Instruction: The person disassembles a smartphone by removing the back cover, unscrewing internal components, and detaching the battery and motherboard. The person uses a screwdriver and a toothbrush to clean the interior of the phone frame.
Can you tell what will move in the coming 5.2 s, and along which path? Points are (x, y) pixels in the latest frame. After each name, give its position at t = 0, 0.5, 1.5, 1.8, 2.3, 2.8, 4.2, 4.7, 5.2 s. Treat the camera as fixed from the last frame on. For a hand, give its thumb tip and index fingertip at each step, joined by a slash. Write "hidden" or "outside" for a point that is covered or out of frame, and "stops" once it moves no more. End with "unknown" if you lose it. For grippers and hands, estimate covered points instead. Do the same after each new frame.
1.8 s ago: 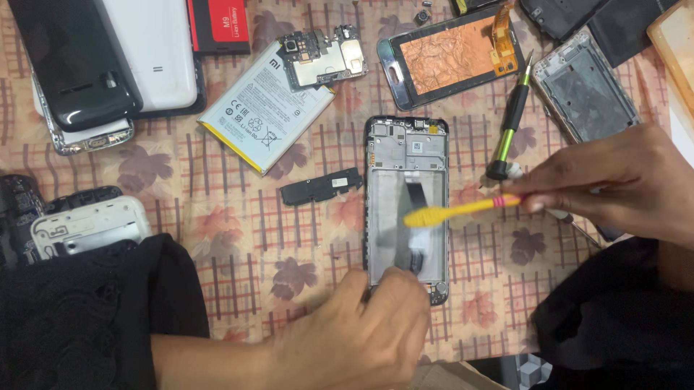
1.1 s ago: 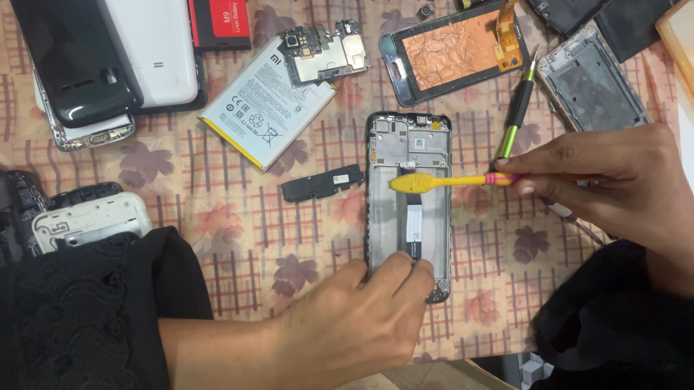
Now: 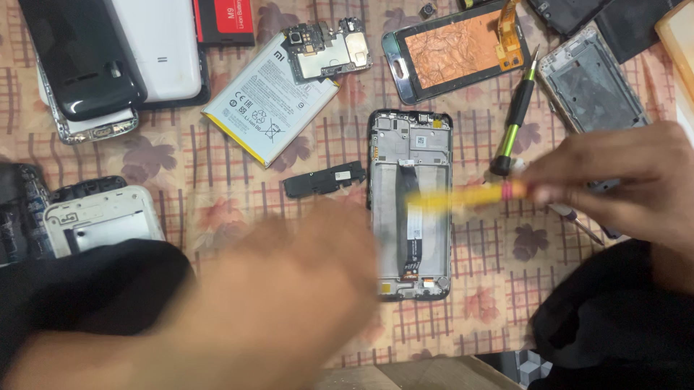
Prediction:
yellow and pink toothbrush: (507, 191) (471, 253) (488, 274) (493, 272) (521, 251) (496, 267) (496, 269) (484, 275) (475, 273)
left hand: (336, 248)/(321, 245) (230, 85)/(228, 87) (372, 304)/(435, 264) (368, 309)/(431, 264) (370, 313)/(435, 266) (370, 308)/(435, 266) (373, 306)/(435, 267) (373, 305)/(436, 263) (366, 314)/(438, 255)
right hand: (534, 195)/(519, 195) (511, 245)/(495, 239) (515, 270)/(512, 268) (534, 263)/(524, 261) (542, 250)/(527, 245) (534, 263)/(520, 255) (531, 270)/(510, 263) (540, 281)/(513, 262) (522, 279)/(510, 272)

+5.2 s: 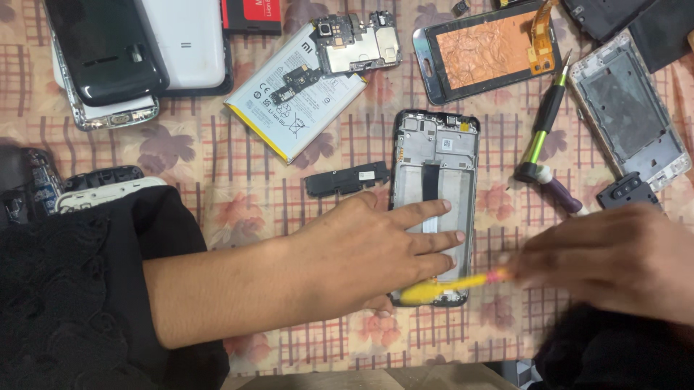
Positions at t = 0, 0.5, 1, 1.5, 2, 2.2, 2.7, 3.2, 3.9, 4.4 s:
yellow and pink toothbrush: (494, 276) (528, 247) (580, 187) (496, 181) (544, 176) (627, 80) (623, 98) (639, 104) stops
phone motherboard with silver shields: (358, 43) (358, 43) (358, 43) (358, 43) (358, 43) (358, 43) (358, 43) (366, 54) (418, 60) (451, 144)
black flex cable with white label: (430, 194) (430, 194) (406, 202) (442, 223) (443, 222) (435, 216) (439, 233) (439, 233) (423, 238) (417, 253)
left hand: (379, 312)/(455, 257) (388, 294)/(454, 243) (405, 287)/(431, 240) (399, 298)/(434, 262) (393, 298)/(436, 262) (386, 297)/(463, 244) (355, 90)/(367, 6) (350, 82)/(353, 8) (396, 98)/(393, 18) (420, 175)/(432, 130)
right hand: (540, 285)/(528, 277) (566, 252)/(554, 241) (582, 194)/(571, 188) (522, 196)/(517, 176) (571, 185)/(572, 180) (640, 107)/(646, 85) (617, 117)/(622, 99) (478, 241)/(460, 231) (464, 296)/(434, 271) (464, 311)/(431, 286)

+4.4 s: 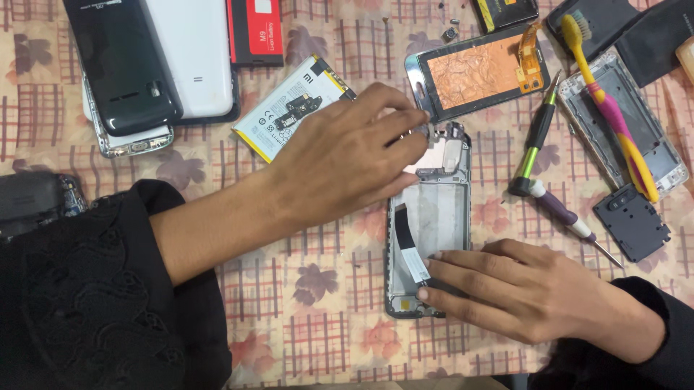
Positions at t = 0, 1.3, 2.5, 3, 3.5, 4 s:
small black charging circuit board: (296, 110) (296, 110) (296, 110) (296, 110) (357, 190) (441, 299)
white Mi phone battery: (293, 109) (293, 109) (307, 126) (298, 125) stops
black flex cable with white label: (410, 253) (410, 253) (410, 253) (409, 253) (428, 245) (420, 233)
left hand: (411, 181)/(419, 139) (413, 186)/(421, 161) (253, 164)/(327, 66) (288, 141)/(328, 68) (356, 171)/(365, 153) (443, 321)/(480, 295)
right hand: (458, 310)/(424, 286) (464, 302)/(422, 287) (464, 302)/(422, 288) (462, 304)/(421, 285) (459, 296)/(442, 279) (481, 323)/(461, 324)

